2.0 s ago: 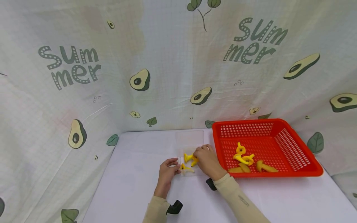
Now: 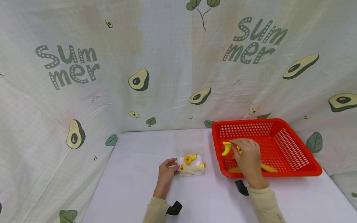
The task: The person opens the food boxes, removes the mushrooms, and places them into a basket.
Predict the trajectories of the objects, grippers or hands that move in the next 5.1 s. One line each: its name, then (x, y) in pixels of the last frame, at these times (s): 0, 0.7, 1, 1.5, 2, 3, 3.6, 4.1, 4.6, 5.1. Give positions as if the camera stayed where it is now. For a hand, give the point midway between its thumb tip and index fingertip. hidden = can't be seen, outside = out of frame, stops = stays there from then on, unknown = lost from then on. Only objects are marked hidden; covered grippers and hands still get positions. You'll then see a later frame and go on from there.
yellow toy mushroom: (226, 148) (227, 154) (227, 156) (228, 161) stops
yellow toy mushroom: (186, 169) (186, 169) (186, 169) (186, 169) (185, 168) (186, 166) (187, 165) (191, 157) (209, 152) (229, 152)
right hand: (233, 145) (224, 152) (205, 160) (189, 166) (185, 168) (185, 169) (186, 167) (192, 156) (213, 153) (235, 151)

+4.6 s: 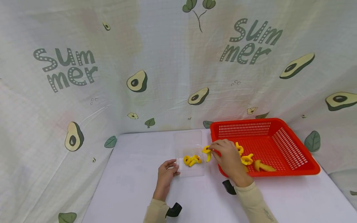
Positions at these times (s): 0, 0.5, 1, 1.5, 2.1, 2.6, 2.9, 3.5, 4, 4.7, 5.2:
yellow toy mushroom: (208, 152) (227, 152) (238, 151) (234, 163) stops
right hand: (212, 153) (233, 151) (245, 148) (241, 149) (204, 156) (191, 161) (189, 162) (189, 162) (187, 164) (187, 164) (195, 156)

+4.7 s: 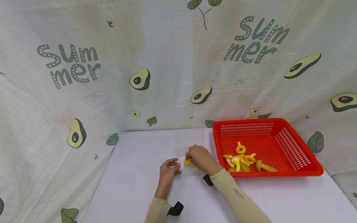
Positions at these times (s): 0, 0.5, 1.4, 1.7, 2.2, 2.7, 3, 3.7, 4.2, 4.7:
yellow toy mushroom: (188, 161) (194, 153) (234, 148) (243, 147) (251, 152) (250, 165) stops
right hand: (189, 162) (197, 156) (240, 149) (250, 148) (257, 149) (219, 157) (201, 160) (196, 160) (194, 161) (191, 162)

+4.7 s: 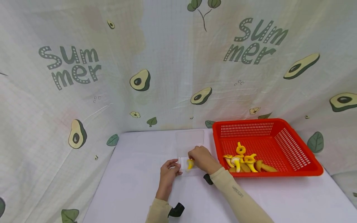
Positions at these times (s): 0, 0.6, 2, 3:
yellow toy mushroom: (191, 164) (199, 154) (249, 146) (263, 143)
right hand: (192, 162) (203, 153) (256, 145) (268, 152)

